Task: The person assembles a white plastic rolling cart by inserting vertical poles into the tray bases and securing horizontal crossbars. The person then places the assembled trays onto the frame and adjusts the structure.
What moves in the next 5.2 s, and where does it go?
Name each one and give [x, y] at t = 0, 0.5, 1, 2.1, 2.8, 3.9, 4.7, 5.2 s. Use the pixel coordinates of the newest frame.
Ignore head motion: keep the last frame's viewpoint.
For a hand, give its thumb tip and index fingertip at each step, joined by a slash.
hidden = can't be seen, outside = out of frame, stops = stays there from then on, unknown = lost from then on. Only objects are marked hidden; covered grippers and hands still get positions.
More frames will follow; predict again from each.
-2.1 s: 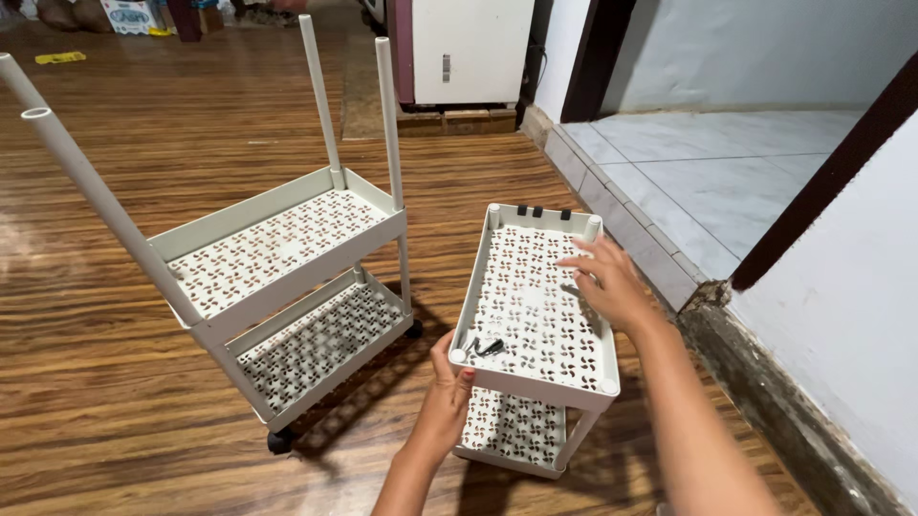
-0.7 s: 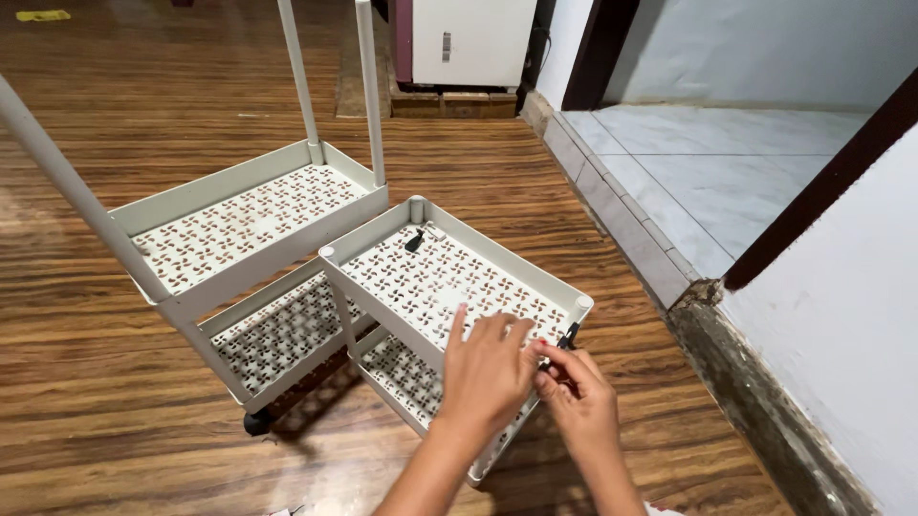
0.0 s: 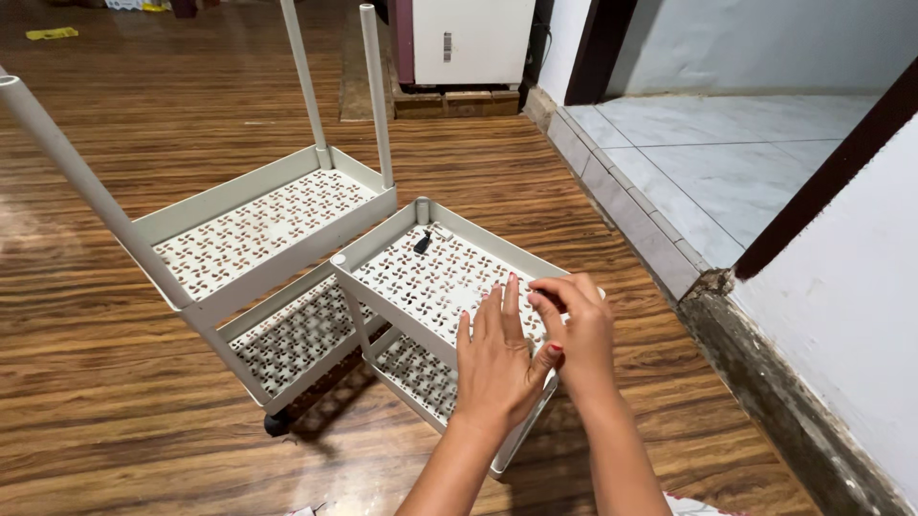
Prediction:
white perforated tray with corner caps: [459, 294] [466, 291] [464, 291] [465, 295] [473, 296] [481, 288] [496, 287] [500, 275]
white perforated base tray: [438, 384] [438, 384] [438, 384] [438, 384] [438, 384] [438, 384] [474, 392] [480, 391]
white plastic pole: hidden hidden hidden hidden hidden hidden [583, 376] [526, 404]
white plastic pole: [356, 318] [356, 318] [356, 318] [356, 318] [356, 318] [356, 318] [401, 291] hidden
white plastic pole: hidden hidden hidden hidden hidden hidden [491, 438] [415, 385]
small black hook: [561, 272] [577, 338] [565, 287] [546, 315] stops
left hand: [566, 347]/[508, 275] [572, 352]/[529, 289] [574, 360]/[512, 300] [568, 357]/[546, 331] [560, 414]/[545, 389] [568, 391]/[548, 377] [534, 390]/[518, 385] [438, 347]/[438, 339]
right hand: [531, 295]/[537, 281] [582, 359]/[587, 347] [578, 308]/[576, 295] [599, 303]/[597, 286] [508, 391]/[515, 378] [520, 383]/[513, 381] [506, 415]/[512, 393] [522, 368]/[521, 363]

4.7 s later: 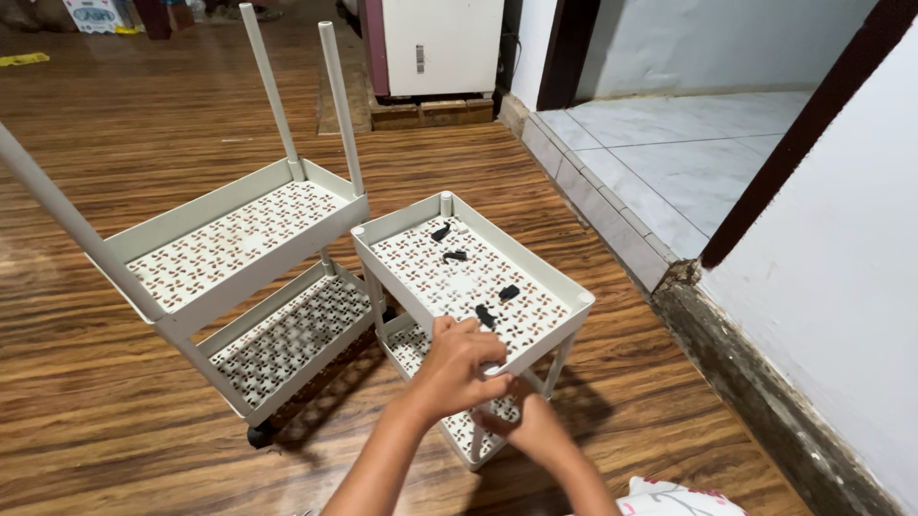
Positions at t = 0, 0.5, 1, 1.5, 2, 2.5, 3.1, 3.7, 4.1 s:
white perforated tray with corner caps: [466, 284] [470, 273] [464, 272] [464, 273] [455, 270] [475, 281] [481, 277] [472, 288] [429, 297]
white perforated base tray: [452, 387] [459, 387] [460, 368] [459, 368] [477, 362] [459, 370] [470, 372] [463, 379] [423, 391]
white plastic pole: [558, 365] [510, 399] [494, 407] [477, 415] [458, 424] hidden hidden [379, 400] [326, 361]
white plastic pole: [374, 294] hidden hidden hidden [540, 280] [543, 289] [548, 300] hidden hidden
white plastic pole: [476, 434] [397, 387] [374, 353] [374, 356] [365, 348] [382, 359] [381, 348] hidden hidden
left hand: [507, 380]/[492, 377] [414, 346]/[414, 338] [493, 379]/[464, 362] [490, 375]/[465, 362] [468, 366]/[441, 357] [506, 381]/[480, 369] [489, 373]/[458, 364] [377, 366]/[371, 343] [533, 393]/[534, 353]
right hand: [489, 411]/[494, 389] [503, 364]/[502, 360] [465, 362]/[456, 355] [466, 357]/[459, 348] [435, 368]/[439, 382] [481, 393]/[484, 381] [454, 389]/[457, 383] [551, 350]/[562, 337] [522, 382]/[514, 378]

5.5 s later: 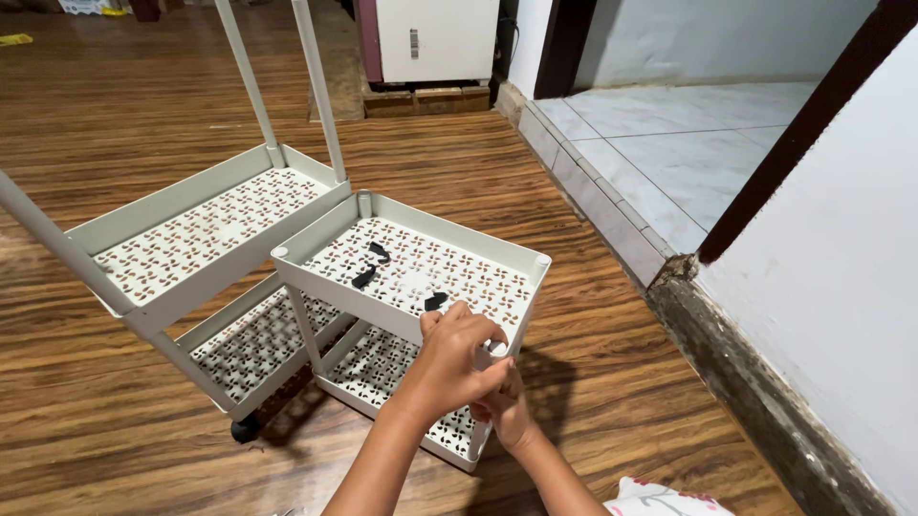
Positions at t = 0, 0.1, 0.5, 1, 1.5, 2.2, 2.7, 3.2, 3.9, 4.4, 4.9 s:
white perforated tray with corner caps: [415, 278] [414, 279] [437, 291] [418, 283] [425, 290] [420, 267] [433, 270] [557, 228] [584, 348] [594, 351] [594, 351]
white perforated base tray: [394, 380] [393, 378] [452, 409] [413, 410] [427, 422] [420, 412] [420, 412] [424, 370] [454, 341] [460, 345] [464, 338]
white plastic pole: [479, 430] [476, 432] [451, 457] [352, 435] [354, 425] [313, 405] [313, 405] [342, 388] [376, 346] [396, 367] [477, 383]
white plastic pole: [304, 330] [303, 330] [340, 311] hidden hidden hidden hidden [400, 247] [435, 227] [424, 233] [387, 250]
white plastic pole: hidden hidden [536, 376] hidden hidden [480, 393] [473, 423] [472, 406] [485, 384] [512, 382] [566, 322]
white plastic pole: hidden hidden hidden hidden hidden hidden hidden hidden [516, 242] [508, 240] [462, 221]
left hand: [506, 372]/[496, 352] [505, 374]/[493, 355] [467, 405]/[463, 390] [492, 386]/[482, 370] [503, 375]/[484, 382] [489, 330]/[464, 338] [488, 365]/[485, 351] [357, 348]/[360, 345] [375, 316]/[370, 312] [398, 333]/[392, 329] [448, 435]/[437, 397]
right hand: [472, 384]/[479, 391] [471, 391]/[476, 386] [543, 356]/[548, 322] [508, 378]/[504, 355] [494, 369]/[484, 385] [480, 372]/[465, 386] [498, 305]/[496, 255] [619, 290]/[609, 232] [639, 379]/[640, 365] [572, 392]/[554, 355] [540, 385]/[539, 350]

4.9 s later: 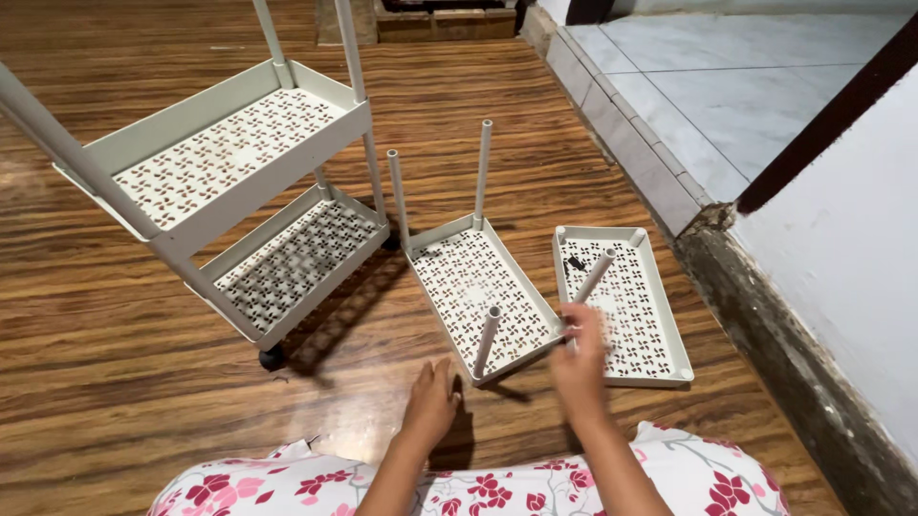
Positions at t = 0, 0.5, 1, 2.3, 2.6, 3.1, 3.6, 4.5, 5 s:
white perforated base tray: [478, 298] [424, 313] [382, 305] [397, 297] [398, 297] [401, 297] stops
white plastic pole: [486, 344] [513, 320] [495, 358] [508, 364] [505, 369] [510, 366] [507, 367] [503, 368] [510, 370]
white plastic pole: [399, 201] [441, 170] [456, 193] [470, 199] [475, 202] [477, 198] [479, 201] stops
white plastic pole: [588, 287] [577, 358] [465, 405] [469, 392] [467, 394] [470, 395] [468, 399] [469, 396] [442, 396]
white plastic pole: [482, 172] [490, 227] [453, 254] [463, 253] [466, 254] [470, 254] stops
left hand: [455, 394]/[445, 356] [448, 387]/[400, 337] [398, 392]/[378, 334] [404, 303]/[413, 280] [404, 303]/[414, 281] [406, 302]/[415, 279] [405, 300]/[415, 278] [406, 300]/[415, 276] [422, 312]/[404, 272]
right hand: [556, 351]/[557, 314] [513, 318]/[497, 320] [494, 364]/[476, 360] [418, 373]/[422, 360] [409, 373]/[427, 367] [415, 364]/[430, 385] [431, 379]/[446, 365] [425, 384]/[427, 360] [425, 384]/[442, 377]

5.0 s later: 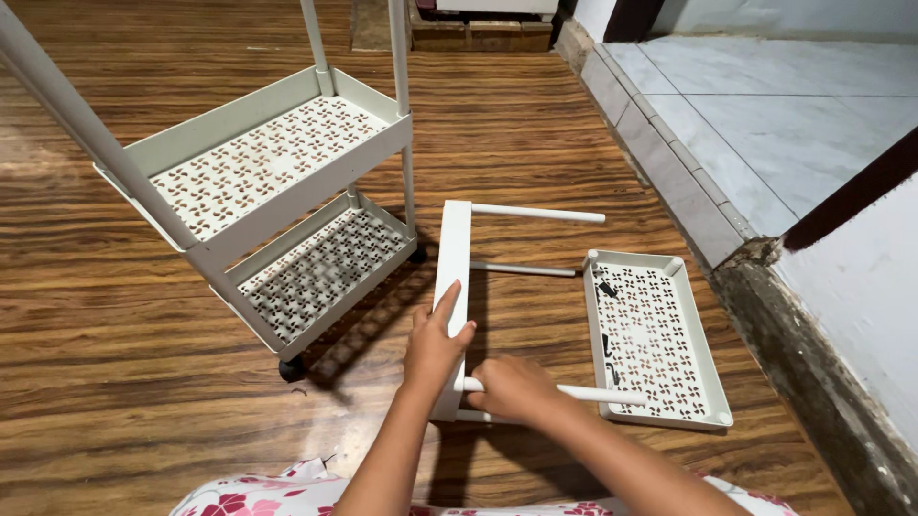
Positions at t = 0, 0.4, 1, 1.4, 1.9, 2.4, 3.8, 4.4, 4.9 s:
white plastic pole: [555, 390] [557, 388] [556, 391] [559, 396] [557, 400] [557, 400] [557, 395] [560, 396] [577, 401]
white plastic pole: [538, 212] [539, 208] [537, 211] [544, 214] [544, 218] [546, 214] [548, 214] [549, 217] [557, 217]
white plastic pole: [495, 417] [490, 414] [487, 414] [519, 420] [511, 423] [526, 423] [529, 422] stops
right hand: [471, 401]/[488, 395] [476, 398]/[485, 385] [455, 392]/[497, 393] [463, 384]/[496, 387] [484, 398]/[520, 397] [465, 391]/[487, 381] [493, 382]/[515, 409] [477, 399]/[489, 395] [494, 400]/[511, 391]

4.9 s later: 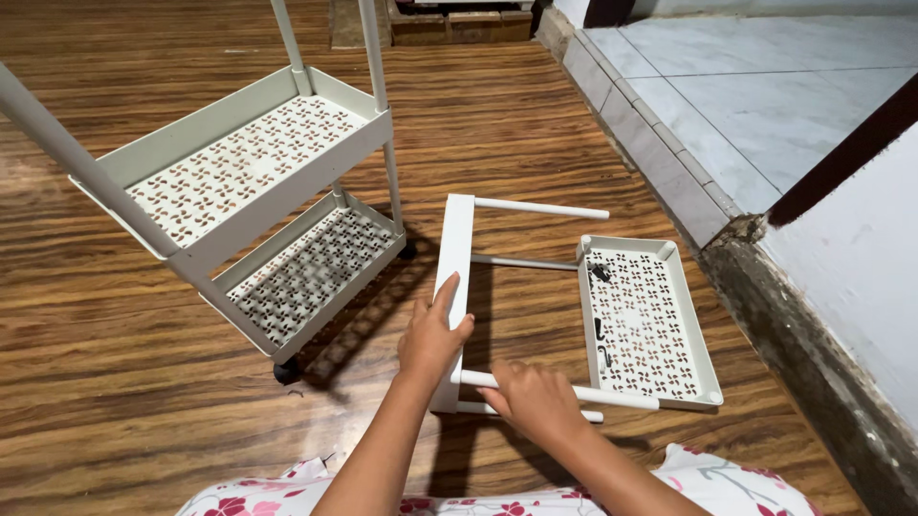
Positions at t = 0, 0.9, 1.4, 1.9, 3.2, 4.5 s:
white perforated base tray: [453, 298] [450, 297] [455, 304] [428, 350] [421, 311] [422, 311]
white plastic pole: [559, 390] [640, 327] [621, 308] [621, 308] [621, 308] hidden
white plastic pole: [541, 208] [543, 210] [543, 210] [537, 245] [540, 361] [518, 358]
white plastic pole: [528, 411] [536, 416] [536, 416] [527, 479] hidden hidden
white plastic pole: [525, 262] [528, 265] [528, 265] [506, 285] [537, 224] [542, 228]
left hand: [471, 321]/[454, 276] [465, 319]/[448, 275] [471, 331]/[453, 287] [436, 418]/[407, 361] [442, 246]/[400, 215] [446, 250]/[402, 205]
right hand: [486, 393]/[503, 384] [647, 349]/[619, 340] [626, 344]/[615, 310] [474, 245]/[481, 248] [442, 355]/[457, 326] [464, 355]/[512, 369]

